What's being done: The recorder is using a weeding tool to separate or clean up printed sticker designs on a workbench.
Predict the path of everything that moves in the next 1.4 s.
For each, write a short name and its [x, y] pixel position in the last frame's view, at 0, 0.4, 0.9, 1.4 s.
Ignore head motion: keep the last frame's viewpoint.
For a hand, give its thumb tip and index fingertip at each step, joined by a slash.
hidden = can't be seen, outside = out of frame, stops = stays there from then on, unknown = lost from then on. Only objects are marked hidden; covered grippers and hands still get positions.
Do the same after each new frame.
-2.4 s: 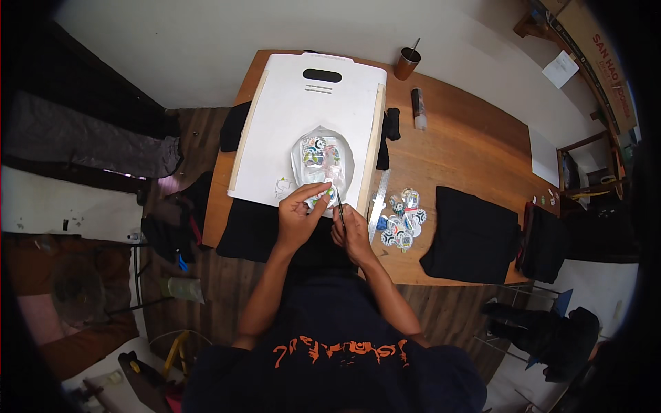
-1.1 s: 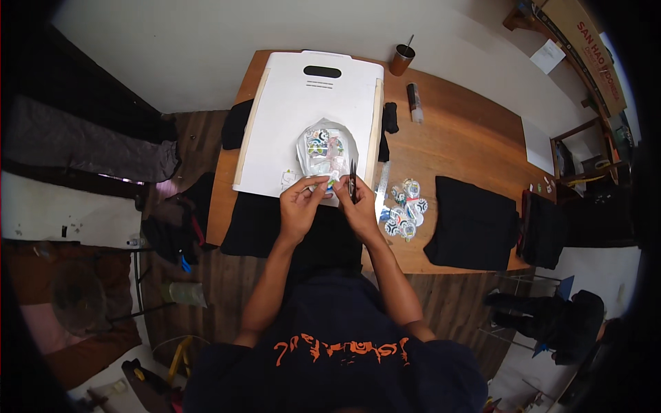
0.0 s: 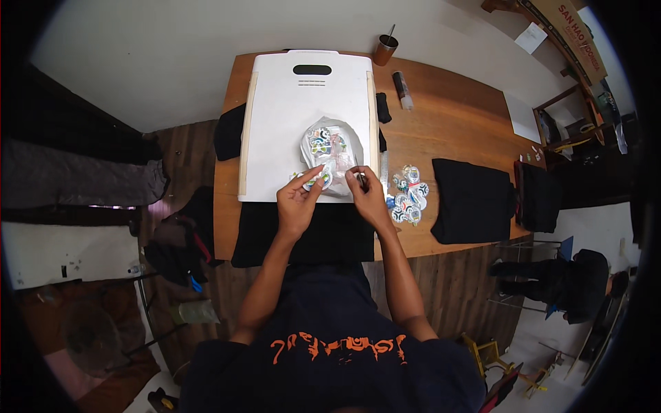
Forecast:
black thread snips: [362, 182] [342, 188] [336, 193] [334, 193]
right hand: [347, 170]/[345, 173] [342, 190]/[327, 196] [339, 191]/[323, 202] [337, 192]/[322, 204]

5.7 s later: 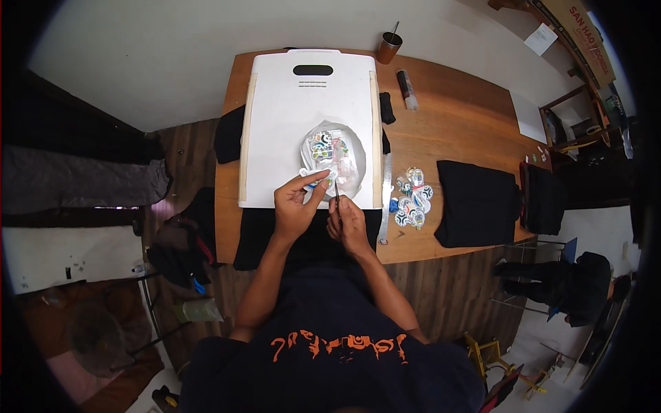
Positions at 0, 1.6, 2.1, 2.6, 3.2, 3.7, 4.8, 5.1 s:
black thread snips: [337, 197] [337, 199] [336, 199] [335, 199] [354, 182] [348, 187] [342, 202] [340, 206]
right hand: [340, 196]/[327, 210] [340, 197]/[327, 211] [340, 198]/[326, 213] [339, 197]/[326, 211] [343, 183]/[335, 185] [343, 190]/[331, 193] unknown

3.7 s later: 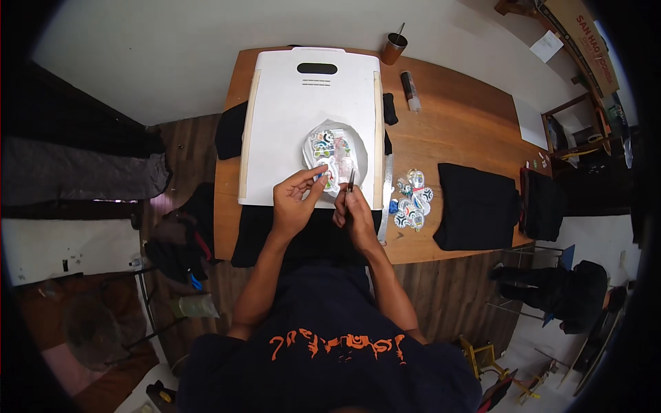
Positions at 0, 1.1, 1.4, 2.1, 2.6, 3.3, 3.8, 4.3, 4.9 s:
black thread snips: [350, 187] [344, 201] [342, 205] [348, 190] [344, 189] [342, 189] [345, 189] stops
colorful printed sticker with white backing: [323, 174] [328, 173] [330, 169] [334, 161] stops

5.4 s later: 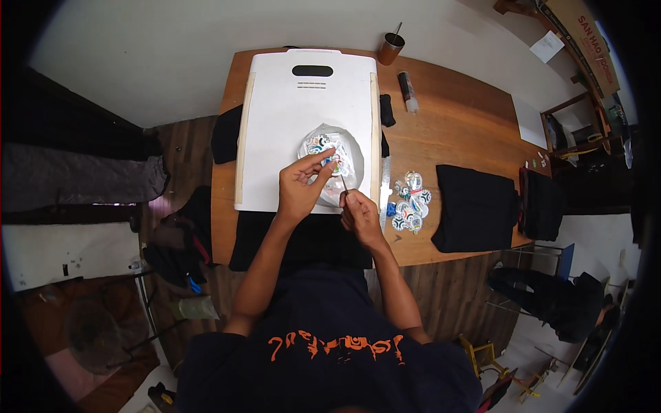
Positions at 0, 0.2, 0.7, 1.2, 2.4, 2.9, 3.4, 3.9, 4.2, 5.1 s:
black thread snips: [345, 189] [345, 189] [353, 189] [356, 179] [363, 179] [362, 173] [353, 175] [339, 193] [339, 193] hidden
colorful printed sticker with white backing: [332, 161] [332, 161] [328, 159] [327, 161] [325, 162] [322, 174] stops
left hand: [329, 164]/[330, 146] [330, 164]/[330, 145] [328, 167]/[324, 145] [323, 169]/[318, 148] [321, 167]/[313, 147] [326, 174]/[322, 157] stops
right hand: [346, 192]/[337, 205] [346, 192]/[337, 205] [351, 189]/[338, 196] [329, 173]/[330, 163] [338, 171]/[337, 173] [338, 169]/[337, 170] [357, 174]/[333, 175] [343, 197]/[325, 205] [342, 197]/[324, 206] unknown

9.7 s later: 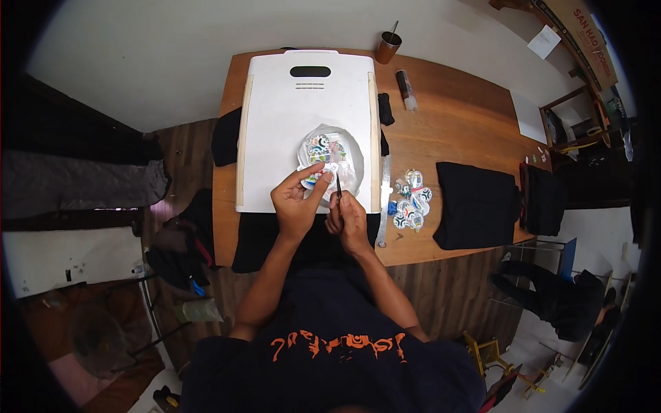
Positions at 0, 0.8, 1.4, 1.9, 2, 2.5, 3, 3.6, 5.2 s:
black thread snips: [339, 191] [340, 191] [339, 191] [339, 191] [340, 190] [343, 188] [345, 184] [356, 177] [343, 193]

